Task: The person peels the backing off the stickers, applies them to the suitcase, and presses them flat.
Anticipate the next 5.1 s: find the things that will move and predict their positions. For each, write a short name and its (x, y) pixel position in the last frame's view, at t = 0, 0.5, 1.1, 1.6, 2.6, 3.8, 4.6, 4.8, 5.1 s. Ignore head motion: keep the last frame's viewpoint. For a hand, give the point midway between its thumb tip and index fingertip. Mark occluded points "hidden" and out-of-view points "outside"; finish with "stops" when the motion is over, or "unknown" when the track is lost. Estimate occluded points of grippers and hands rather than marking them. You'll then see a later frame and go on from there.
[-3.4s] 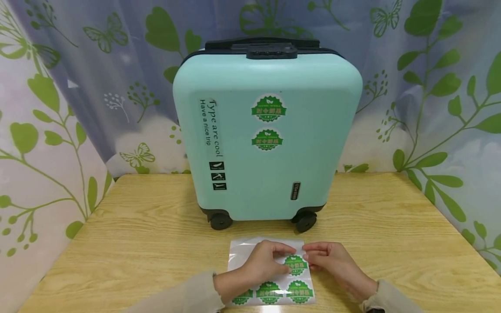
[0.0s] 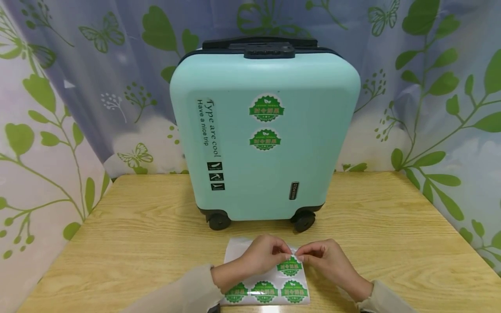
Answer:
round green sticker: (289, 265) (289, 265) (289, 265) (292, 270) (290, 264) (291, 265) (285, 256) (281, 251) (278, 240)
left hand: (289, 252) (289, 252) (289, 251) (292, 252) (289, 252) (286, 254) (280, 245) (277, 240) (274, 232)

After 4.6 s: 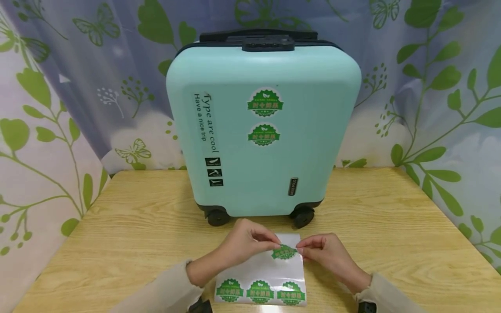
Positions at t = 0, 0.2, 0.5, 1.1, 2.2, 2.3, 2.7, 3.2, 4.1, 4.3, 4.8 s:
round green sticker: (283, 252) (280, 248) (277, 237) (272, 219) (272, 213) (273, 212) (273, 211) (272, 207) (276, 185) (276, 181) (272, 174)
left hand: (279, 241) (276, 237) (273, 229) (267, 214) (267, 207) (267, 206) (267, 205) (267, 199) (261, 182) (261, 181) (260, 178)
right hand: (295, 243) (294, 247) (295, 249) (297, 228) (283, 204) (283, 204) (282, 203) (281, 200) (287, 182) (287, 178) (284, 173)

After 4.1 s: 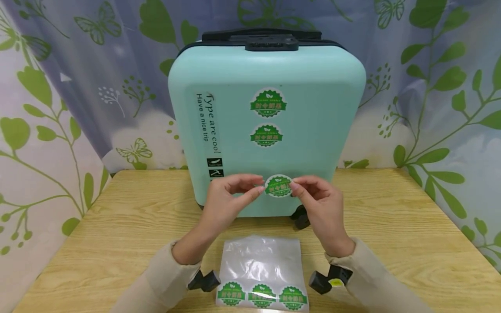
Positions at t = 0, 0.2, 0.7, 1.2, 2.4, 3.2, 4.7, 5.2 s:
round green sticker: (278, 186) (278, 182) (274, 175) (269, 171) (264, 162) stops
left hand: (263, 183) (263, 182) (263, 179) (257, 174) (253, 166) stops
right hand: (290, 183) (290, 179) (286, 174) (280, 171) (276, 164) stops

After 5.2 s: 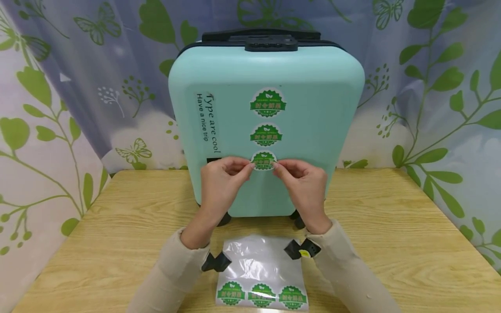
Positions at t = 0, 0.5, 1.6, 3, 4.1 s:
left hand: (253, 164) (252, 164) (253, 163) (273, 152) (274, 168)
right hand: (272, 164) (272, 164) (273, 165) (274, 165) (287, 179)

